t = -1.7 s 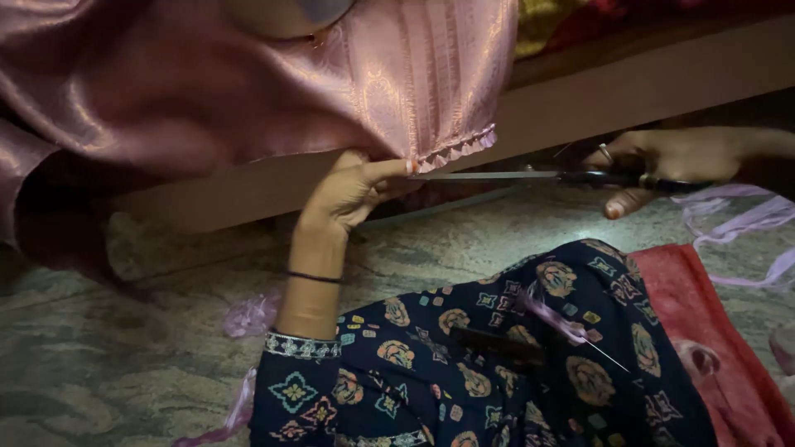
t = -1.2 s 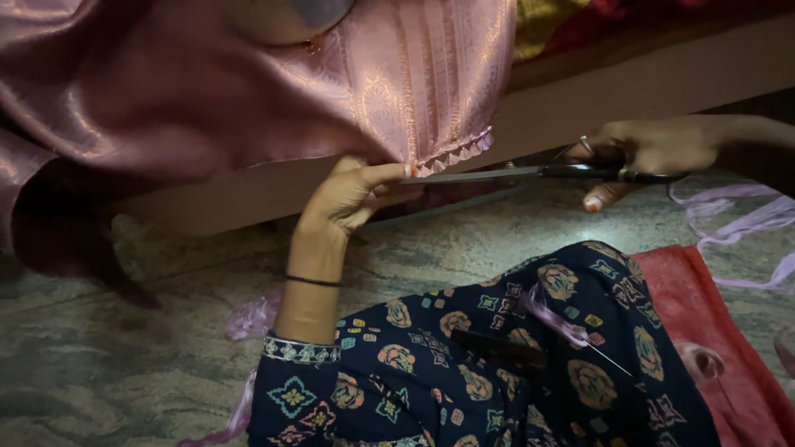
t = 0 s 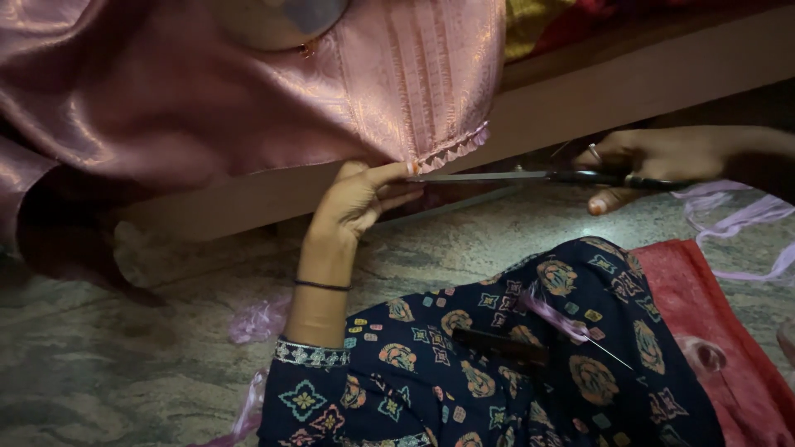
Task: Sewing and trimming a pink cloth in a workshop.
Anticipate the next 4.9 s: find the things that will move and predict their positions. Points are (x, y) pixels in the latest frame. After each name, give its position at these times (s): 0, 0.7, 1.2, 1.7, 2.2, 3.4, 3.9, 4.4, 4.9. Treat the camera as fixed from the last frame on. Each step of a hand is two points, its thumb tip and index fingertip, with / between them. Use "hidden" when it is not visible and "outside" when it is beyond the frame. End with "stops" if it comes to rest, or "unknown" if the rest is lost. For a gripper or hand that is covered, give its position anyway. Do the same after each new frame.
large black-handled scissors: (550, 175) (564, 182) (551, 176) (561, 186) (554, 184) (561, 184) (569, 192) (551, 185) (560, 188)
right hand: (596, 205)/(595, 178) (612, 216)/(607, 164) (584, 216)/(586, 187) (600, 222)/(598, 179) (589, 221)/(585, 191) (601, 223)/(594, 182) (606, 234)/(594, 200) (591, 224)/(593, 200) (597, 228)/(594, 191)

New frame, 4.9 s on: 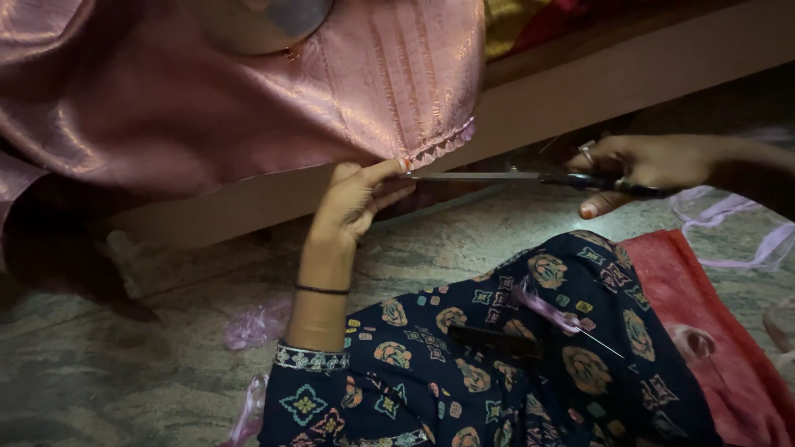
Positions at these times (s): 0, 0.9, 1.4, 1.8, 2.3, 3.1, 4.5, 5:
large black-handled scissors: (543, 178) (565, 329) (598, 407) (530, 388) stops
left hand: (400, 164)/(404, 167) (386, 165)/(395, 168) (394, 166)/(404, 181) (390, 181)/(402, 179) (411, 193)/(420, 189) (405, 181)/(408, 179) (484, 151)/(441, 169) (405, 192)/(396, 181)
right hand: (581, 215)/(578, 180) (603, 376)/(592, 336) (647, 440)/(642, 421) (473, 288)/(472, 270) (408, 181)/(407, 168) (430, 185)/(421, 175) (411, 187)/(397, 187) (419, 183)/(413, 184)

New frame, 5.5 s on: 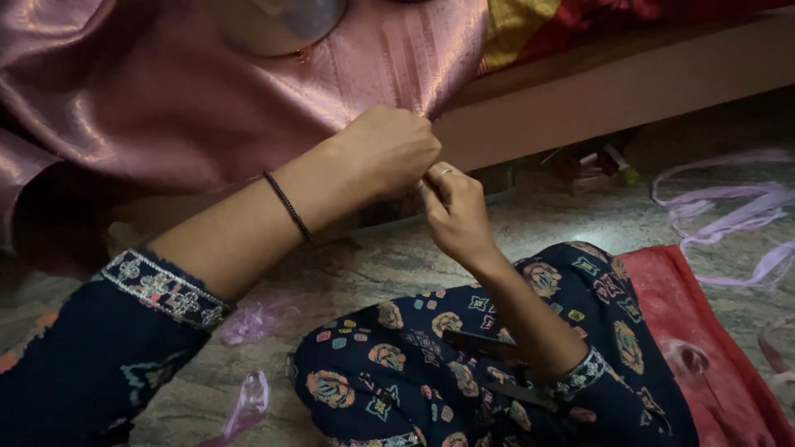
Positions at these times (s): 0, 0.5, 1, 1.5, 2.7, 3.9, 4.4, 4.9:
large black-handled scissors: (522, 395) (522, 395) (522, 395) (552, 411) (510, 208) (506, 199) (505, 193) (504, 185)
pink satin cloth with tassels: (248, 97) (258, 91) (257, 93) (264, 99) (241, 94) stops
left hand: (405, 176)/(403, 166) (408, 172)/(395, 167) (414, 171)/(396, 169) (400, 170)/(400, 169) (390, 114)/(404, 114) (385, 116)/(397, 108) (388, 120)/(401, 116) (390, 121)/(402, 121)
right hand: (418, 179)/(415, 179) (426, 178)/(424, 178) (435, 178)/(433, 186) (565, 408)/(565, 404) (504, 285)/(540, 270) (508, 264)/(538, 258) (506, 262)/(534, 247) (512, 253)/(537, 241)

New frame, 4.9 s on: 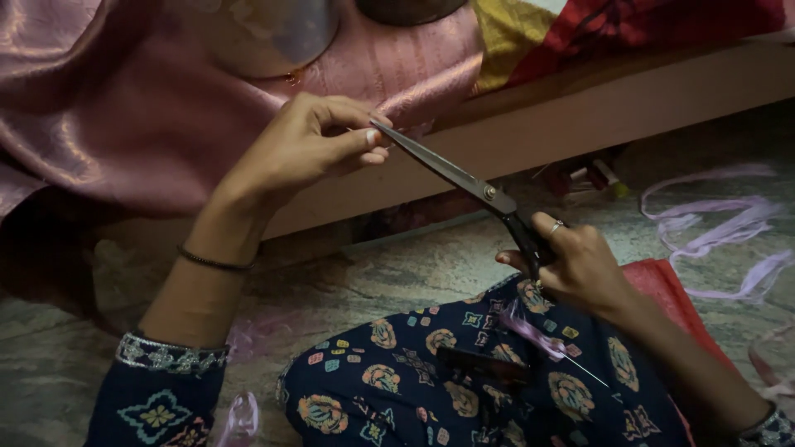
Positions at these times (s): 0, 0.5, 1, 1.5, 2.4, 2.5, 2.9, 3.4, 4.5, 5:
large black-handled scissors: (494, 197) (496, 204) (498, 203) (537, 321) (546, 405) (553, 409) hidden hidden hidden hidden
pink satin cloth with tassels: (226, 114) (224, 111) (221, 113) (234, 116) (232, 120) (232, 115) (227, 113) (243, 117) (249, 112) (251, 114)
left hand: (378, 137)/(390, 136) (376, 141)/(387, 141) (375, 145)/(386, 139) (370, 191)/(374, 198) (390, 190)/(397, 187) (389, 189)/(387, 185) (398, 200)/(394, 189) (407, 189)/(419, 189) (403, 206)/(408, 211) (452, 179)/(465, 168)
right hand: (505, 263)/(529, 250) (500, 273)/(521, 251) (505, 267)/(524, 254) (564, 370)/(574, 348) (606, 439)/(578, 421) (595, 439)/(596, 434) (471, 280)/(468, 269) (438, 252)/(434, 246) (405, 187)/(392, 197) (420, 199)/(405, 205)

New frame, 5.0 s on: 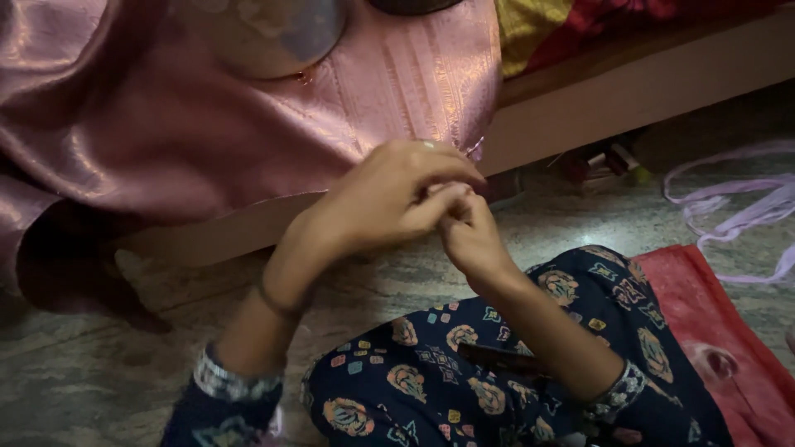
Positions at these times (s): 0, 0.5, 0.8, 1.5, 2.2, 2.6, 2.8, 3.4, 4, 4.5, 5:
large black-handled scissors: hidden hidden hidden hidden (554, 407) (570, 399) (583, 392) (529, 221) (507, 205) stops
pink satin cloth with tassels: (255, 120) (243, 126) (234, 131) (234, 124) (242, 114) (187, 100) (181, 104) stops
left hand: (459, 182)/(472, 170) (438, 209)/(409, 194) (414, 211)/(394, 194) (413, 195)/(401, 195) (413, 190)/(426, 185) (391, 154)/(409, 149) (395, 155)/(410, 158) (391, 119)/(403, 128) (384, 118)/(403, 122) (381, 121)/(397, 129) (382, 122)/(397, 126)
right hand: (427, 200)/(412, 207) (442, 216)/(425, 216) (431, 210)/(432, 208) (429, 219)/(432, 209) (582, 420)/(579, 414) unknown

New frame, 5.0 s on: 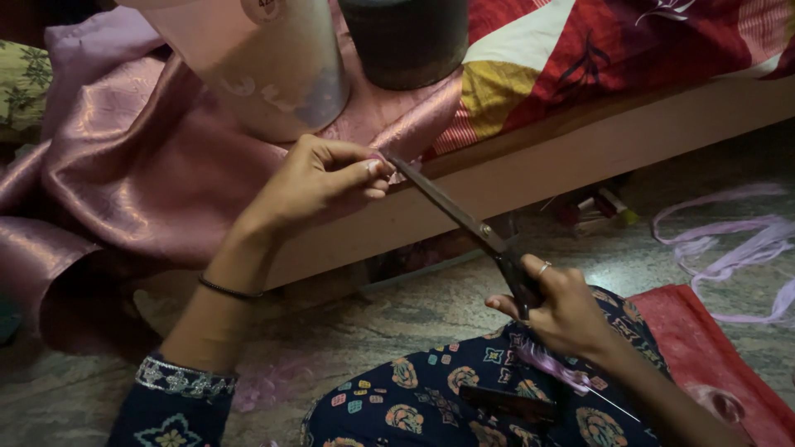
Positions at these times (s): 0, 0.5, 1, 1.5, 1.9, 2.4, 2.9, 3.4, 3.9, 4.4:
large black-handled scissors: (492, 240) (492, 236) (495, 230) (502, 237) (509, 232) (534, 259) (555, 269) (553, 240) (544, 223) (531, 218)
pink satin cloth with tassels: (201, 164) (199, 166) (201, 166) (206, 168) (220, 169) (243, 180) (251, 189) (247, 184) stops
left hand: (377, 168)/(391, 171) (377, 175)/(390, 178) (378, 179)/(390, 185) (382, 185)/(396, 185) (388, 187)/(401, 187) (393, 243)/(395, 231) (382, 221)/(387, 221) stops
right hand: (492, 304)/(522, 299) (497, 304)/(525, 289) (507, 291)/(532, 277) (509, 304)/(540, 282) (521, 293)/(546, 274) (544, 307)/(560, 298) (578, 307)/(581, 286) (600, 271)/(597, 240) (587, 256)/(584, 220) (573, 254)/(559, 231)

